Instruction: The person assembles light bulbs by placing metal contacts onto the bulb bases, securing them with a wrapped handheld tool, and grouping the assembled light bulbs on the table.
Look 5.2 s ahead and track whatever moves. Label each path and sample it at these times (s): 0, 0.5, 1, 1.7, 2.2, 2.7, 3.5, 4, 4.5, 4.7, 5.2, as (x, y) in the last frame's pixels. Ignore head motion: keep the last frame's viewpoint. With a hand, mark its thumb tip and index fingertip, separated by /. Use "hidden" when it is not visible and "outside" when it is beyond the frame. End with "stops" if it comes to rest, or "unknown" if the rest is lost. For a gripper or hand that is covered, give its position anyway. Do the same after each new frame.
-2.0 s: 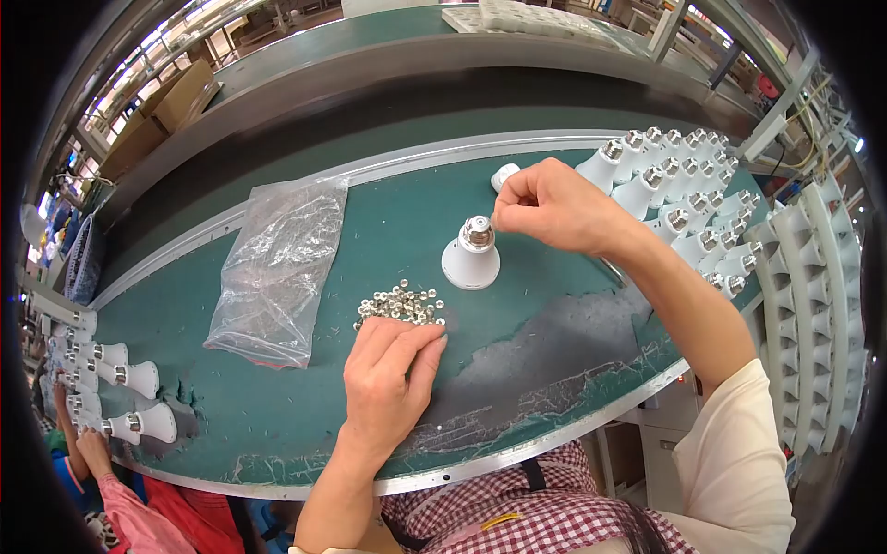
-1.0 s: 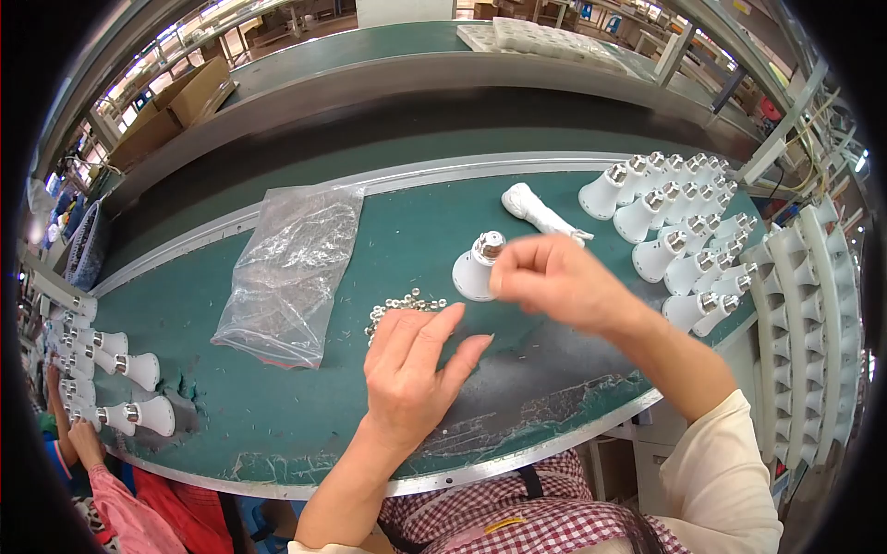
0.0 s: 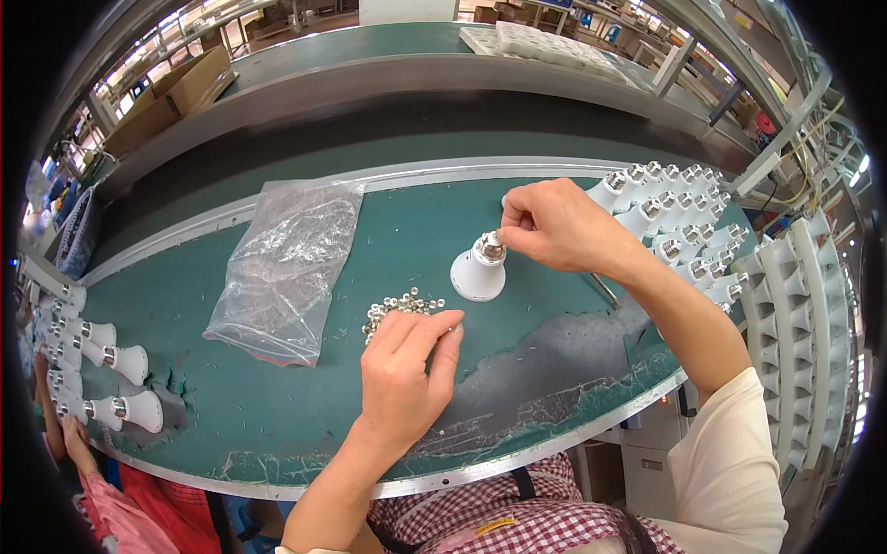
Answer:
white wrapped handheld tool: (559, 225) (562, 224) (564, 222) (564, 224) (568, 223) (572, 222) (592, 216) (596, 213) (473, 318) (483, 265) (558, 199)
white light bulb with metal base: (480, 269) (480, 269) (480, 269) (480, 269) (480, 269) (480, 269) (480, 269) (486, 269) (486, 263) (507, 225) (577, 180)
white light bulb with metal base: hidden hidden hidden hidden (139, 411) (139, 411) (139, 411) (139, 411) (139, 411) (141, 410) (168, 335)
left hand: (453, 329)/(455, 312) (493, 226)/(496, 231) (494, 228)/(493, 234) (442, 302)/(439, 293) (489, 241)/(483, 231) (501, 236)/(499, 229) (503, 232)/(500, 237) (495, 269)/(475, 239) (166, 405)/(142, 409) (134, 399)/(118, 413) (180, 343)/(148, 331)
right hand: (512, 232)/(525, 230) (571, 248)/(579, 231) (568, 256)/(575, 237) (567, 257)/(575, 239) (567, 259)/(578, 240) (568, 259)/(575, 236) (597, 260)/(578, 230) (598, 269)/(591, 219) (535, 336)/(510, 301) (531, 285)/(514, 260) (577, 231)/(571, 211)

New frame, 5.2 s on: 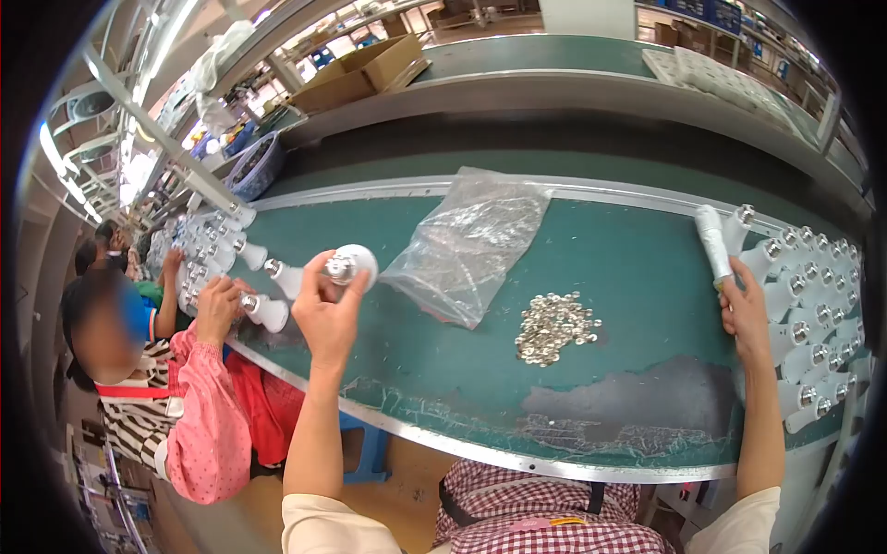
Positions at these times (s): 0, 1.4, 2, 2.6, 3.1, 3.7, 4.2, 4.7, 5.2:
white wrapped handheld tool: (714, 245) (716, 265) (716, 265) (717, 265) (716, 260) (708, 280) (684, 299) (675, 271) (730, 259)
white light bulb with metal base: (351, 266) (657, 297) (657, 297) (657, 297) (657, 297) (662, 301) (657, 304) (699, 248) (749, 244)
white light bulb with metal base: (286, 277) (286, 277) (286, 277) (286, 277) (286, 277) (286, 277) (286, 277) (292, 276) (362, 237)
left hand: (360, 275)/(333, 258) (597, 305)/(596, 298) (666, 267)/(666, 257) (668, 268)/(667, 266) (671, 266)/(670, 270) (662, 299)/(654, 272) (511, 289)/(504, 258) (289, 268)/(271, 273) (344, 229)/(344, 225)
right hand: (725, 280)/(725, 260) (724, 303)/(735, 273) (724, 303)/(735, 275) (725, 303)/(735, 275) (728, 304)/(735, 272) (735, 334)/(735, 288) (717, 360)/(711, 314) (692, 311)/(692, 286) (734, 295)/(739, 274)

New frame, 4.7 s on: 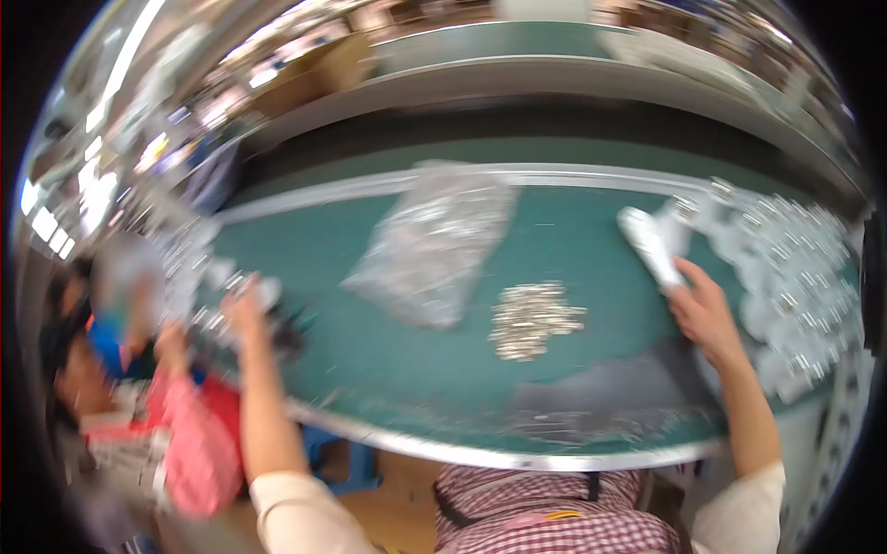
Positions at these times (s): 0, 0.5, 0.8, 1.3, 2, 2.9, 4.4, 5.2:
white wrapped handheld tool: (651, 251) (706, 234) (712, 230) (701, 235) (704, 236) (704, 240) (709, 261) (687, 263)
white light bulb with metal base: (675, 226) (723, 217) (727, 225) stops
white light bulb with metal base: (258, 291) (329, 243) (618, 278) (642, 282) (642, 282) (642, 282) (657, 286) (665, 288)
left hand: (254, 282)/(236, 289) (304, 237)/(305, 232) (613, 274)/(605, 244) (582, 303)/(581, 295) (656, 251)/(652, 246) (659, 259)/(669, 247) (654, 287)/(641, 253) (469, 315)/(469, 293)
right hand: (673, 289)/(670, 264) (713, 270)/(716, 248) (719, 274)/(724, 251) (712, 277)/(718, 252) (715, 279)/(719, 254) (716, 283)/(720, 256) (742, 315)/(747, 268) (728, 309)/(720, 263)

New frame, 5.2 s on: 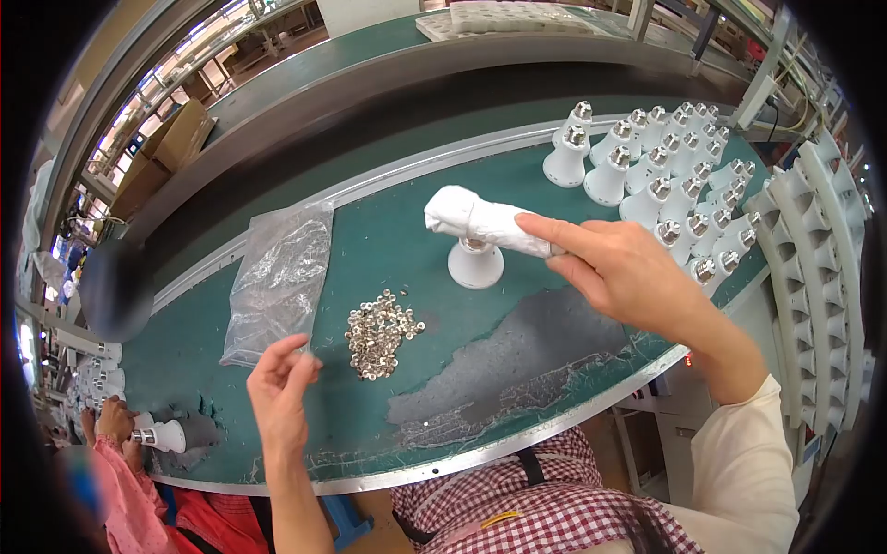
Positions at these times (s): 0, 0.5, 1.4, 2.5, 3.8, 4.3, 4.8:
white wrapped handheld tool: (492, 224) (439, 285) (487, 186) (492, 184) (490, 185) (474, 191) (432, 186)
white light bulb with metal base: (475, 260) (461, 260) (597, 202) stops
white light bulb with metal base: (162, 436) (162, 436) (217, 339) (423, 244) stops
left hand: (306, 358)/(301, 337) (190, 437)/(170, 446) (207, 337)/(193, 325) (392, 290)/(394, 283) (407, 205)/(413, 211) (400, 205)/(410, 214) (333, 279)/(344, 292)
right hand: (569, 251)/(533, 208) (485, 309)/(466, 290) (518, 221)/(511, 196) (519, 223)/(514, 196) (518, 227)/(513, 198) (520, 228)/(510, 192) (508, 230)/(473, 185)

